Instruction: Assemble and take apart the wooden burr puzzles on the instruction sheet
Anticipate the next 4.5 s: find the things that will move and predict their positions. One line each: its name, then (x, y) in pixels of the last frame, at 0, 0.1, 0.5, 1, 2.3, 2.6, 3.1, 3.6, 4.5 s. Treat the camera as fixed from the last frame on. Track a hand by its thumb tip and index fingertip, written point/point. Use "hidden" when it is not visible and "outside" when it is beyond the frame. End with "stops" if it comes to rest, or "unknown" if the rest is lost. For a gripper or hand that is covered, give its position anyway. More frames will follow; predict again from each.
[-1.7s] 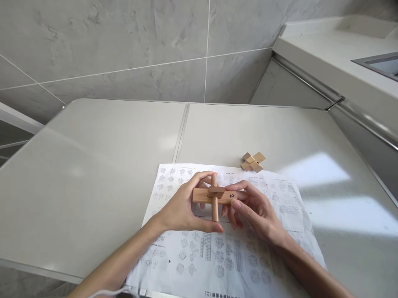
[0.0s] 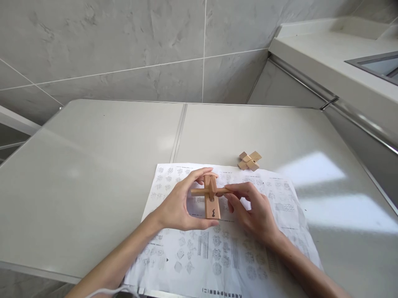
flat wooden piece with closed slot: (210, 192) (211, 191) (211, 189) (212, 191) (207, 184) (210, 187) (215, 189) (217, 187) (218, 184)
flat notched wooden piece marked 2: (212, 186) (213, 188) (211, 182) (226, 196) (221, 201) stops
flat notched wooden piece marked 3: (212, 198) (213, 199) (212, 198) (212, 200) (204, 195) (211, 198) (214, 200) (217, 208) (213, 215)
left hand: (220, 226)/(216, 171) (221, 227)/(217, 173) (222, 222)/(213, 170) (219, 226)/(214, 170) (210, 223)/(206, 164) (219, 228)/(210, 167) (222, 232)/(213, 169) (222, 246)/(220, 178) (214, 207)/(232, 207)
right hand: (229, 194)/(225, 191) (229, 193)/(226, 189) (219, 207)/(225, 174) (218, 208)/(223, 179) (220, 196)/(215, 190) (226, 194)/(221, 187) (229, 192)/(224, 193) (232, 187)/(227, 189) (229, 191)/(226, 194)

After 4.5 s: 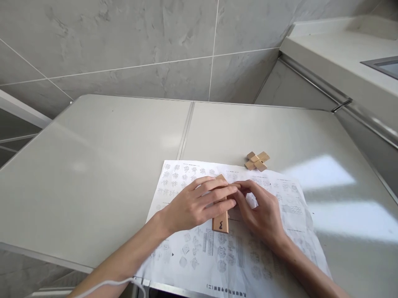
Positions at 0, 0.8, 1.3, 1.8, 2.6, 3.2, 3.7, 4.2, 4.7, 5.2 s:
flat wooden piece with closed slot: (225, 182) (225, 179) (237, 172) (236, 174) (230, 188) (210, 172) (188, 159) (182, 155) stops
flat notched wooden piece marked 2: (231, 197) (231, 197) (231, 197) (231, 197) (222, 201) (205, 182) (183, 168) (180, 165) (178, 162) (178, 162)
flat notched wooden piece marked 3: (220, 212) (224, 225) (218, 199) (219, 205) (214, 207) (200, 188) (182, 175) (179, 174) (175, 173) (175, 173)
left hand: (220, 204)/(240, 205) (229, 217)/(233, 220) (224, 205)/(218, 197) (225, 212)/(221, 202) (226, 223)/(231, 184) (213, 190)/(213, 167) (194, 175)/(190, 155) (200, 179)/(201, 170) (207, 177)/(208, 189) (209, 176)/(205, 185)
right hand: (236, 189)/(232, 192) (239, 186)/(237, 188) (247, 176)/(248, 178) (246, 179)/(246, 178) (232, 189)/(226, 184) (234, 186)/(231, 177) (233, 187)/(230, 178) (234, 185)/(229, 179) (260, 168)/(262, 165) (255, 166)/(255, 162)

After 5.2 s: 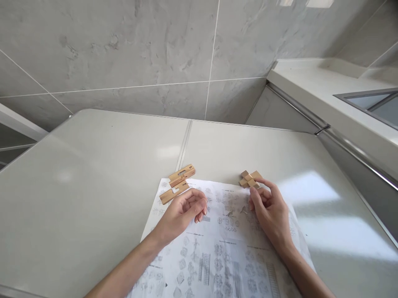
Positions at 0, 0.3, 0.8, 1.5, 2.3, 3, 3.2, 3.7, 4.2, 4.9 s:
small notched wooden block: (249, 180) (250, 180) (246, 180) (232, 194) (222, 205) (225, 207) (223, 208) (221, 211) (219, 222) (223, 238)
small notched wooden block: (254, 177) (254, 177) (251, 177) (237, 195) (229, 206) (231, 207) (230, 209) (225, 205) (225, 215) (229, 231)
small notched wooden block with round mark: (245, 176) (245, 177) (242, 177) (228, 190) (220, 201) (223, 204) (221, 206) (215, 207) (211, 216) (217, 224)
left hand: (208, 199)/(205, 206) (208, 199)/(203, 207) (210, 200)/(204, 207) (211, 201)/(206, 207) (213, 202)/(207, 209) (212, 203)/(210, 203) (213, 204)/(215, 205) (215, 213)/(215, 205) (229, 246)/(218, 208) (229, 264)/(222, 218)
right hand: (252, 188)/(252, 182) (249, 189)/(251, 181) (247, 189)/(249, 184) (238, 202)/(238, 194) (232, 212)/(228, 203) (234, 214)/(231, 204) (232, 217)/(229, 207) (230, 216)/(228, 211) (227, 226)/(227, 218) (221, 234)/(228, 230)

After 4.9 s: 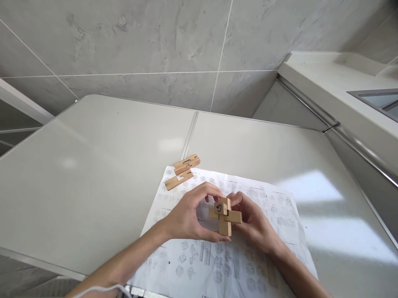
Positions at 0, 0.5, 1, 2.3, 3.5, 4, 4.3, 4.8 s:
small notched wooden block: (225, 222) (221, 213) (217, 211) (225, 229) (215, 219) (214, 216) (211, 212) (216, 218)
small notched wooden block: (231, 216) (228, 207) (234, 202) (235, 213) (225, 203) (225, 203) (225, 203) (223, 209)
small notched wooden block with round mark: (220, 209) (217, 197) (220, 195) (226, 215) (232, 187) (229, 194) (232, 197) (231, 206)
left hand: (230, 245)/(225, 203) (230, 232)/(220, 196) (225, 233)/(220, 188) (230, 262)/(237, 206) (221, 236)/(213, 209) (221, 234)/(209, 205) (219, 229)/(207, 203) (224, 239)/(213, 207)
right hand: (223, 218)/(229, 216) (223, 216)/(222, 199) (227, 202)/(224, 198) (240, 220)/(232, 223) (235, 190)/(240, 199) (232, 200)/(240, 208) (235, 202)/(243, 210) (235, 210)/(249, 219)

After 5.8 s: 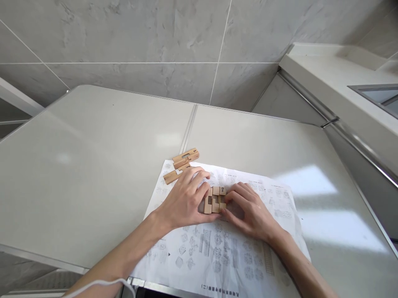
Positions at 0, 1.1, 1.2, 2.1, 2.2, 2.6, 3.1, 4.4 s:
flat notched wooden piece marked 3: (177, 173) (166, 171) (175, 168) stops
small notched wooden block: (208, 201) hidden hidden (172, 183) stops
small notched wooden block: (216, 200) hidden hidden (183, 181) stops
small notched wooden block with round mark: (223, 199) hidden hidden (198, 183) stops
left hand: (221, 213)/(208, 199) (199, 184)/(204, 183) (202, 186)/(203, 185) (223, 187)/(238, 197) (223, 187)/(238, 196) (223, 188)/(236, 196) (222, 185)/(220, 205) (220, 185)/(212, 203)
right hand: (223, 207)/(227, 208) (219, 206)/(210, 194) (220, 204)/(211, 194) (230, 194)/(224, 195) (230, 194)/(225, 194) (228, 193)/(225, 195) (229, 192)/(223, 196) (227, 193)/(221, 197)

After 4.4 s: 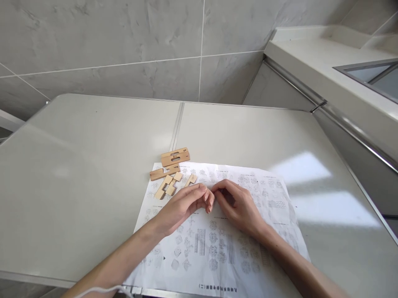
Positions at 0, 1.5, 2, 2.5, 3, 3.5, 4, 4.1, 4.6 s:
left hand: (207, 185)/(201, 204) (140, 156)/(139, 165) (142, 158)/(141, 167) (144, 159)/(148, 170) (160, 166)/(156, 173) (161, 168)/(160, 169) (172, 174)/(169, 155) (175, 176)/(173, 156) (174, 166)/(176, 162)

